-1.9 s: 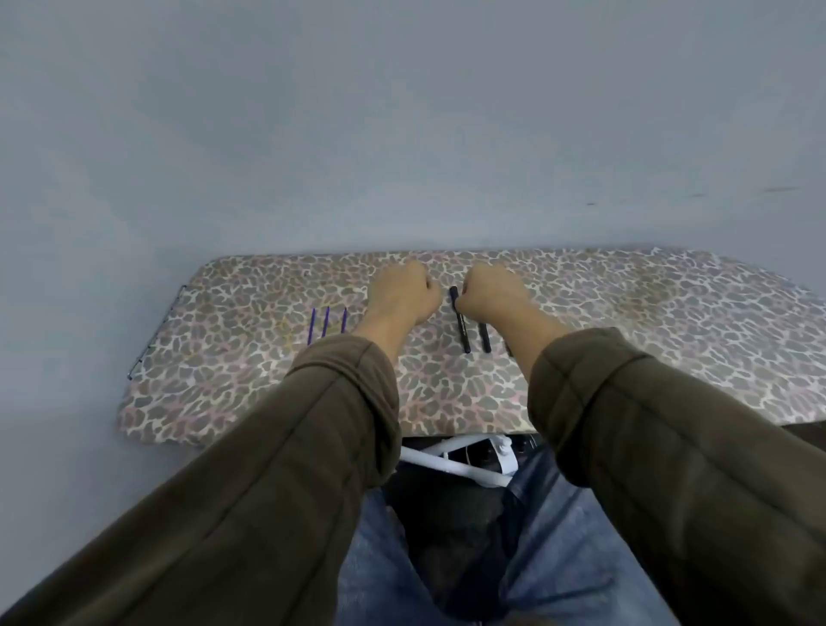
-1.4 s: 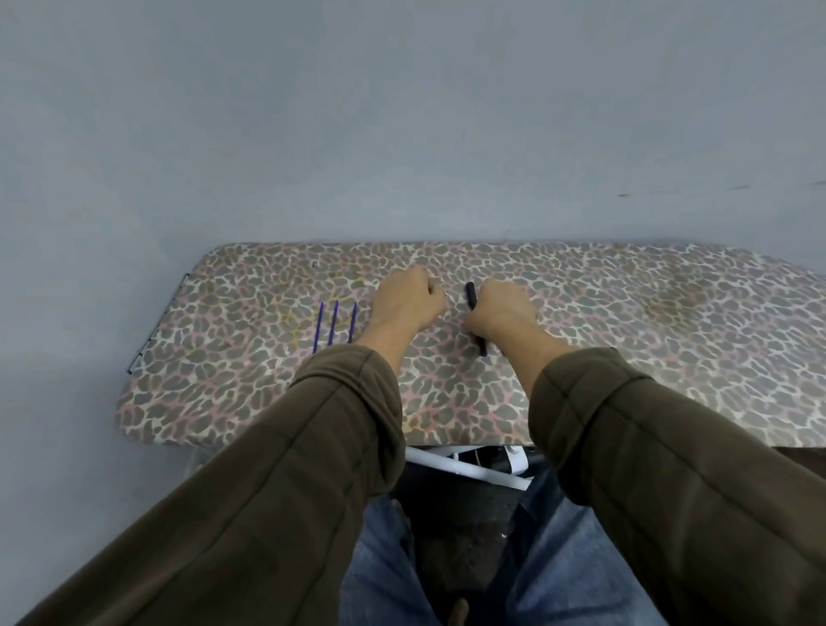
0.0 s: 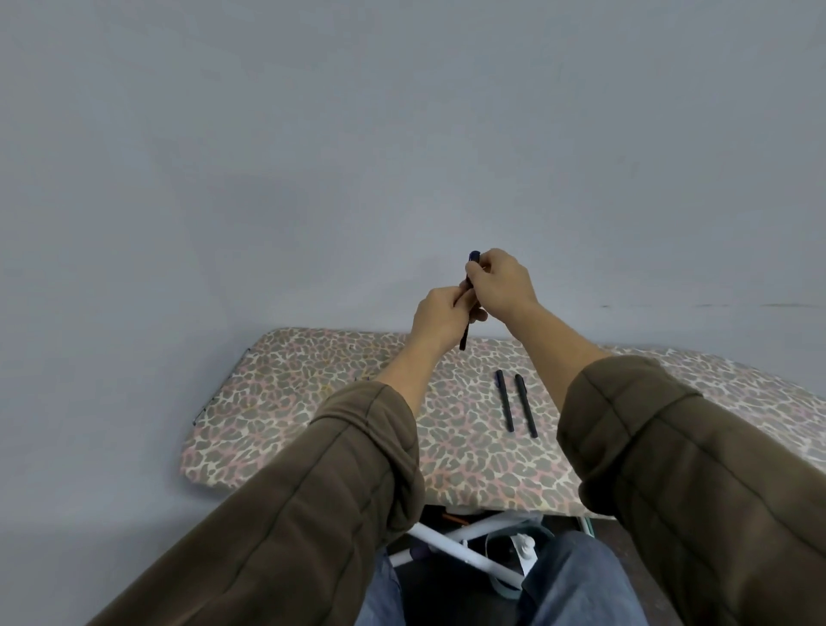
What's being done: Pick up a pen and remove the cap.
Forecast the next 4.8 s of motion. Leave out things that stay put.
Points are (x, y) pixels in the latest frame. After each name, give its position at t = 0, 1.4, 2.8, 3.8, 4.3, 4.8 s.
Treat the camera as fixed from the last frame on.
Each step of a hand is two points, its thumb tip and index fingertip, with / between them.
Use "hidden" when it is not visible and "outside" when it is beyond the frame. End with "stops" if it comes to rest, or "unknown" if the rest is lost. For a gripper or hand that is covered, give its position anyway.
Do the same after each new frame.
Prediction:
black pen barrel: (469, 310) (432, 332) (448, 301) (451, 303) stops
black pen cap: (474, 262) (466, 356) stops
blue and black pen tip: hidden (430, 304) (455, 263) stops
left hand: (472, 286)/(482, 311) (433, 321)/(426, 342) (452, 288)/(454, 302) stops
right hand: (477, 263)/(475, 274) (468, 353)/(478, 352) (451, 266)/(457, 275) (450, 260)/(462, 232) (455, 262)/(471, 230) (452, 264)/(464, 233)

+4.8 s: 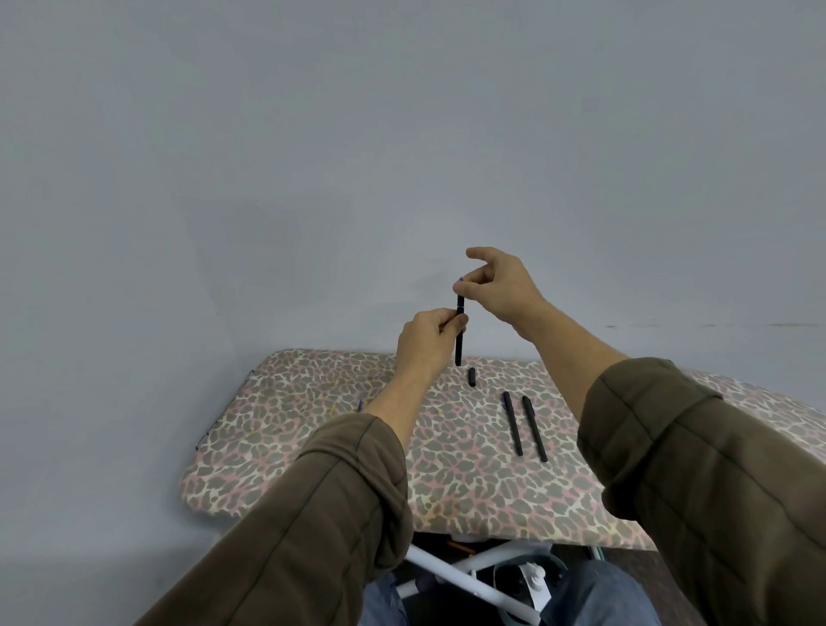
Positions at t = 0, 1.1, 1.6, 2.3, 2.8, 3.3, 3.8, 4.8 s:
black pen barrel: (460, 329) (462, 334) (458, 336) (460, 337) (461, 338) (459, 340) (460, 342) (421, 347)
blue and black pen tip: (461, 288) (463, 292) (460, 292) (460, 293) (462, 294) (462, 295) (465, 285) (467, 317)
left hand: (461, 314)/(465, 326) (463, 318)/(467, 330) (459, 318)/(464, 329) (460, 317)/(465, 329) (461, 319)/(467, 328) (460, 320)/(467, 329) (457, 321)/(459, 306) (416, 326)/(418, 315)
right hand: (459, 286)/(471, 255) (466, 291)/(473, 258) (466, 289)/(474, 258) (457, 290)/(471, 259) (458, 293)/(471, 257) (459, 294)/(467, 260) (473, 282)/(470, 253) (471, 313)/(466, 306)

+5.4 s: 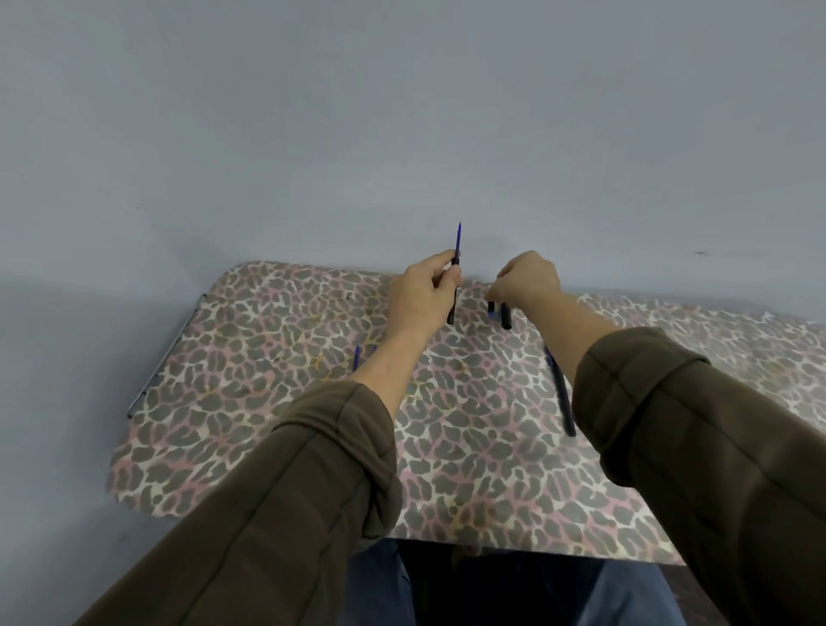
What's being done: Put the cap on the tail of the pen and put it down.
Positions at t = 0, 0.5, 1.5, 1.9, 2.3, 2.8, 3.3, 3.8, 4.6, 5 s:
black pen barrel: (453, 292) (452, 298) (487, 273) (514, 272) (502, 274) (482, 288) (466, 305) (463, 316) stops
blue ink refill: (458, 239) (460, 249) (501, 199) (528, 184) (613, 110) (564, 247) (534, 299) (526, 312) stops
left hand: (453, 266)/(456, 253) (455, 274)/(456, 260) (489, 239)/(494, 217) (520, 225)/(509, 196) (513, 231)/(501, 226) (486, 255)/(478, 269) (472, 281)/(460, 289) (466, 295)/(455, 299) (476, 291)/(454, 302) (495, 292)/(487, 302)
right hand: (493, 296)/(501, 290) (488, 314)/(498, 303) (509, 208)/(503, 212) (534, 198)/(531, 207) (639, 85)/(623, 94) (578, 233)/(577, 239) (542, 286)/(545, 286) (535, 300)/(544, 294) (549, 297)/(552, 297) (578, 326)/(582, 326)

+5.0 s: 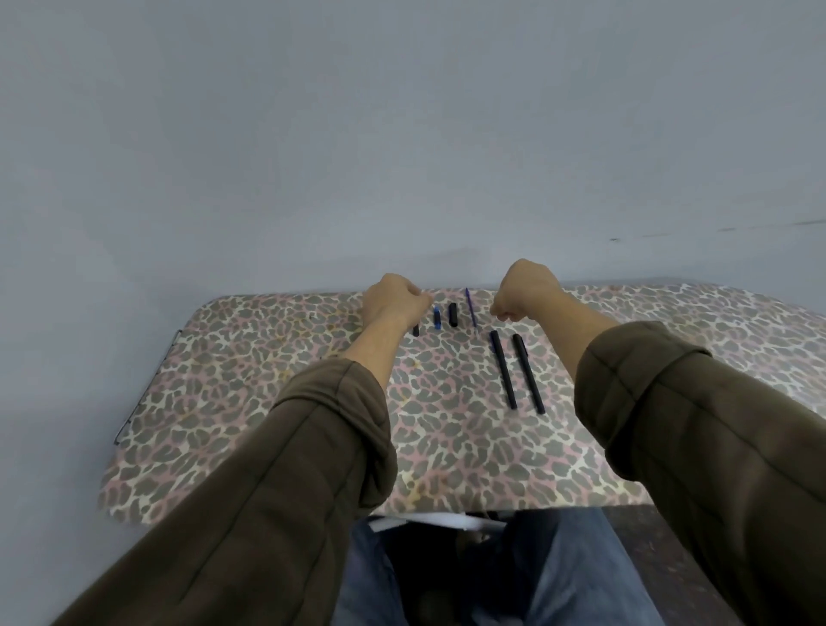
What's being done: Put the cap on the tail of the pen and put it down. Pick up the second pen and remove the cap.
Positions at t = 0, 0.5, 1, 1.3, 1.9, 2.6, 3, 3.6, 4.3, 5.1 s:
black pen with blue tip: (503, 369) (503, 369) (502, 373) (493, 347) (480, 267) (450, 251) (461, 240) (475, 240) (415, 271) (412, 291)
black pen cap: (496, 342) (496, 342) (493, 341) (485, 313) (465, 211) (449, 178) (466, 171) (495, 123) (474, 293) (462, 360)
left hand: (431, 293)/(425, 302) (451, 312)/(443, 326) (449, 324)/(443, 340) (440, 314)/(437, 328) (481, 236)/(470, 254) (465, 214)/(463, 250) (475, 211)/(481, 244) (482, 219)/(493, 238) (416, 252)/(405, 289) (410, 277)/(406, 307)
right hand: (509, 314)/(509, 313) (511, 352)/(515, 357) (500, 369)/(507, 362) (502, 344)/(504, 345) (483, 262)/(494, 274) (455, 190)/(456, 198) (473, 171)/(471, 174) (505, 108)/(494, 119) (475, 289)/(488, 295) (460, 349)/(475, 350)

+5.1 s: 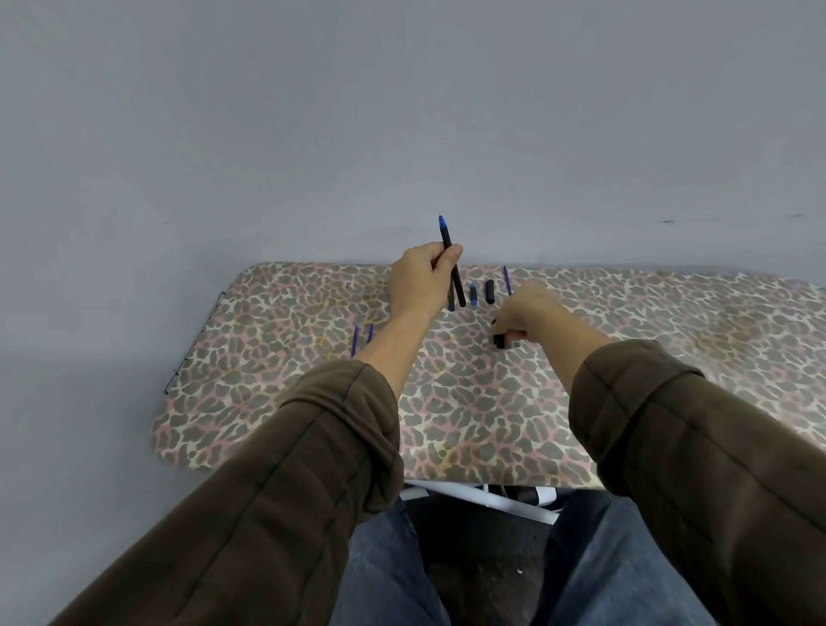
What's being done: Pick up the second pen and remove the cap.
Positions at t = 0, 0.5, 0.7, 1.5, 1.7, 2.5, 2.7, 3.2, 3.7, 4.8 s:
black pen with blue tip: (453, 262) (457, 265) (460, 262) (506, 224) (518, 220) (523, 219) (515, 220) (509, 219) stops
left hand: (453, 247)/(446, 278) (458, 250)/(451, 282) (466, 248)/(458, 279) (520, 221)/(513, 235) (531, 218)/(524, 244) (526, 215)/(533, 236) (519, 216)/(526, 237) stops
right hand: (496, 325)/(512, 326) (503, 320)/(515, 324) (504, 256)/(502, 265) (515, 180)/(529, 199) (529, 172)/(541, 189) (524, 169)/(521, 156) (520, 167)/(530, 116) (510, 173)/(538, 108) (514, 172)/(545, 105) (521, 164)/(545, 100)

